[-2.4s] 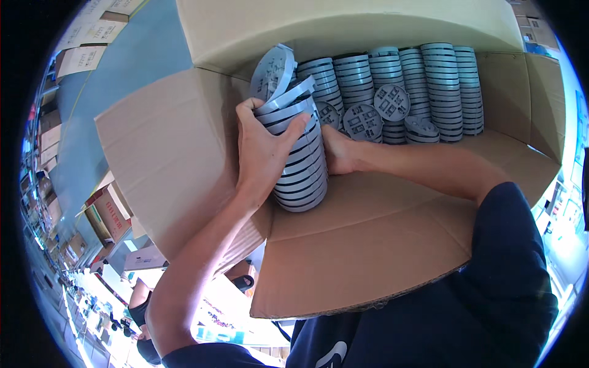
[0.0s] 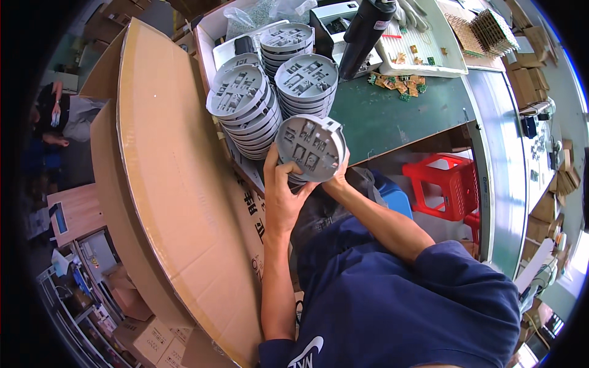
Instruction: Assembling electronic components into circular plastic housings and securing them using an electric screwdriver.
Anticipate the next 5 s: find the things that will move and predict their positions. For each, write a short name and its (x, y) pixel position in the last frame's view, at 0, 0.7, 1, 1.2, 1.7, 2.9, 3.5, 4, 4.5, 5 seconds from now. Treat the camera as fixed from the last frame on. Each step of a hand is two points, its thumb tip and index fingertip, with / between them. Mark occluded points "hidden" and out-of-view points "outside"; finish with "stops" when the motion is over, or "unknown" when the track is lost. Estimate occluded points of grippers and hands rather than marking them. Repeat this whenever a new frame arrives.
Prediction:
stack of gray round housings: (309, 156) (316, 141) (309, 145) (305, 149) stops
gray round plastic housing: (309, 147) (319, 130) (308, 134) (294, 143) (379, 165) (386, 118) (368, 117) (374, 123) (377, 140) (339, 212)
left hand: (317, 179)/(299, 166) (333, 165)/(312, 160) (322, 165)/(302, 165) (310, 174)/(287, 179) (367, 182)/(353, 169) (398, 132)/(377, 99) (338, 117)/(372, 97) (352, 128)/(374, 99) (354, 146)/(378, 117) (318, 229)/(333, 196)
right hand: (332, 135)/(320, 135) (349, 127)/(337, 125) (407, 150)/(402, 152) (427, 174)/(423, 176) (391, 182)/(386, 184) (410, 99)/(411, 87) (408, 100)/(406, 87) (408, 98)/(408, 87) (406, 98)/(405, 89) (402, 86)/(398, 75)

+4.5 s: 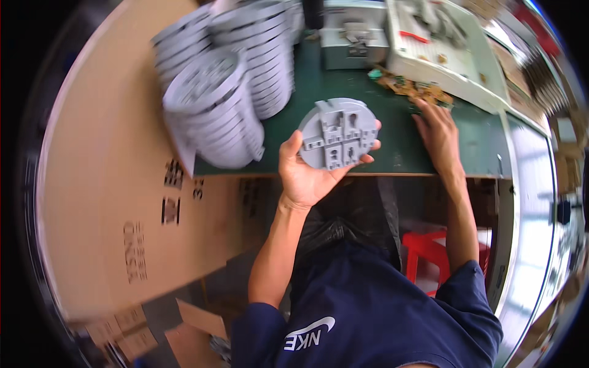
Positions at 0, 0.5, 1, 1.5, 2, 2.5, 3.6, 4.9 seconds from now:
gray round plastic housing: (338, 134) (260, 231) (222, 342) hidden hidden hidden hidden hidden
gray round plastic housing: (204, 81) (204, 81) (204, 81) (204, 81) (218, 70) (172, 82) (321, 127) (365, 116)
small green and tan circuit board: hidden hidden hidden hidden hidden hidden (414, 112) (390, 136)
left hand: (289, 123)/(354, 106) (223, 238)/(259, 204) (223, 359)/(208, 342) (209, 317)/(218, 273) (250, 85)/(195, 62) (195, 117)/(144, 61) (271, 109)/(338, 105) (390, 144)/(395, 114)
right hand: (418, 116)/(417, 100) (418, 104)/(415, 88) (425, 93)/(421, 77) (424, 109)/(418, 95) (423, 117)/(420, 102) (425, 123)/(422, 108) (417, 120)/(418, 103) (397, 137)/(379, 122)

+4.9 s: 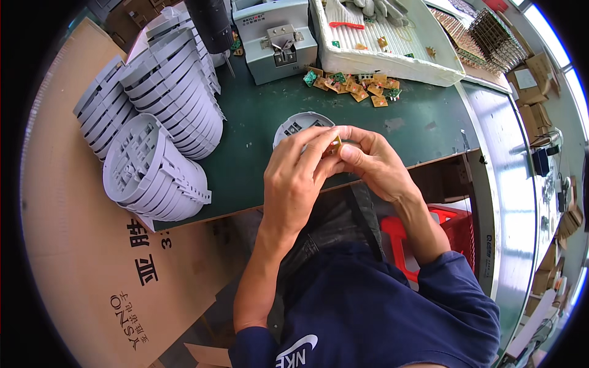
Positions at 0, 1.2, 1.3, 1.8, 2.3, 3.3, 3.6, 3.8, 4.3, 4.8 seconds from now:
gray round plastic housing: (302, 133) (311, 142) (309, 142) (309, 145) (307, 145) (302, 145) (302, 144) (304, 144) (304, 143) hidden
small green and tan circuit board: (335, 145) (300, 115) (294, 122) (294, 124) stops
black electric screwdriver: (211, 22) (211, 22) (211, 22) (211, 22) (211, 22) (208, 17) (268, 0) outside (302, 34) (285, 53)
left hand: (336, 156)/(333, 125) (341, 163)/(280, 122) (336, 160)/(280, 120) (332, 167)/(282, 125) (327, 168)/(285, 128) stops
right hand: (341, 149)/(320, 134) (309, 124)/(298, 106) (305, 127)/(292, 112) (302, 129)/(287, 115) (318, 130)/(301, 121) (163, 3)/outside outside outside outside (244, 33)/(250, 12)

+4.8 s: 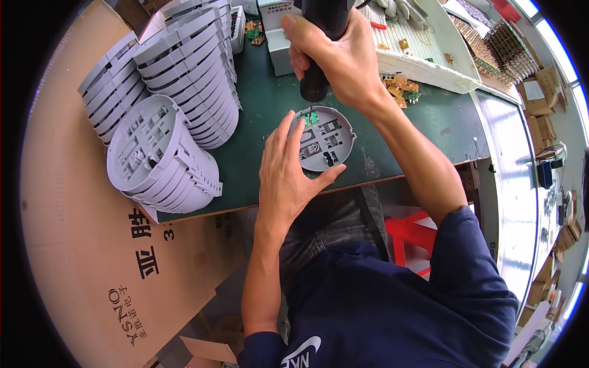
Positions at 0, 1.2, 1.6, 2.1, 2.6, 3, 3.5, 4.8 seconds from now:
gray round plastic housing: hidden (318, 141) (333, 169) (516, 175) (509, 279) stops
gray round plastic housing: (142, 142) (143, 136) (124, 138) (289, 134) (289, 138) (304, 146) (307, 139) (307, 139)
small green and tan circuit board: (310, 119) (310, 119) (315, 148) hidden hidden hidden hidden hidden
small green and tan circuit board: hidden hidden hidden hidden hidden (377, 93) (378, 127) (356, 141)
black electric screwdriver: (321, 44) outside (241, 1) stops
right hand: (280, 17)/outside (281, 53)/(289, 10) (347, 191)/(329, 170) (524, 172)/(527, 171) (467, 127)/(467, 108) (378, 102)/(378, 88) (389, 133)/(381, 99) (352, 159)/(343, 130)

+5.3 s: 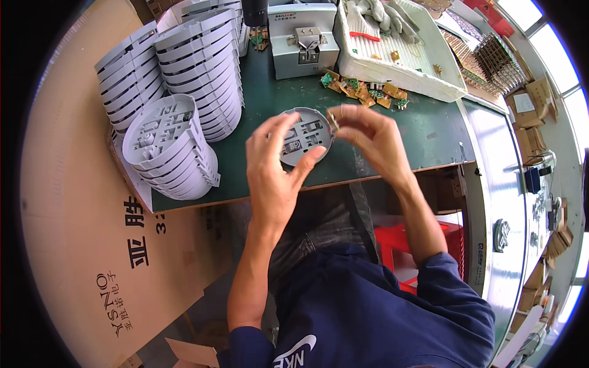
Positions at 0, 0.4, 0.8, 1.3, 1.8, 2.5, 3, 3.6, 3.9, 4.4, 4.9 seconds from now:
gray round plastic housing: (303, 137) (300, 137) (300, 138) (303, 136) (301, 138) (302, 137) (302, 138) (302, 135) (298, 138) (298, 138) (427, 118)
gray round plastic housing: (159, 129) (159, 129) (159, 129) (159, 129) (159, 129) (159, 129) (159, 129) (159, 129) (159, 129) (164, 128) (155, 149)
small green and tan circuit board: (332, 121) (290, 117) (293, 117) (294, 118) (294, 118) (294, 118) (294, 118) (294, 118) (294, 118) (294, 118) hidden
black electric screwdriver: (255, 12) (255, 12) (255, 12) (255, 12) outside (317, 41) (302, 54) (292, 46) (289, 21) outside outside
left hand: (321, 146)/(298, 116) (328, 157)/(277, 115) (327, 156)/(284, 120) (324, 155)/(286, 121) (324, 159)/(284, 123) (324, 157)/(285, 122) (325, 158)/(285, 122) (325, 156)/(285, 120) (323, 165)/(276, 121) (187, 145)/(145, 125) (155, 223)/(119, 132)
right hand: (335, 135)/(331, 115) (301, 121)/(292, 106) (304, 122)/(293, 107) (298, 73)/(298, 45) outside (284, 10)/(289, 10) (273, 33)/(278, 26) (260, 51)/(265, 32) (256, 24)/(262, 9) (297, 156)/(290, 103) (436, 127)/(438, 110)

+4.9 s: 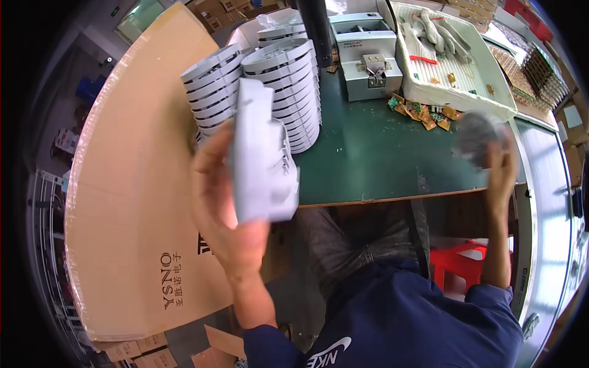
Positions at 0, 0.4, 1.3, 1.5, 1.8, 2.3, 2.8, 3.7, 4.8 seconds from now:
gray round plastic housing: (480, 139) (548, 208) (546, 216) stops
gray round plastic housing: (257, 152) (347, 144) (343, 148) (356, 149) (367, 153) (366, 151) (366, 151) (366, 151) (372, 153)
small green and tan circuit board: hidden hidden (428, 120) (442, 119) (437, 109) (414, 131) (411, 151) (403, 156) (371, 134)
left hand: (255, 208)/(219, 134) (295, 141)/(351, 128) (308, 143)/(338, 136) (361, 159)/(343, 134) (386, 171)/(359, 132) (414, 137)/(409, 126) (403, 161)/(400, 142) (391, 165)/(390, 153) (392, 169)/(364, 137)
right hand: (489, 147)/(491, 130) (553, 204)/(557, 207) (424, 125)/(426, 115) (437, 124)/(438, 110) (442, 120)/(443, 111) (418, 148)/(423, 133) (413, 163)/(407, 141) (404, 169)/(397, 148) (379, 139)/(375, 124)

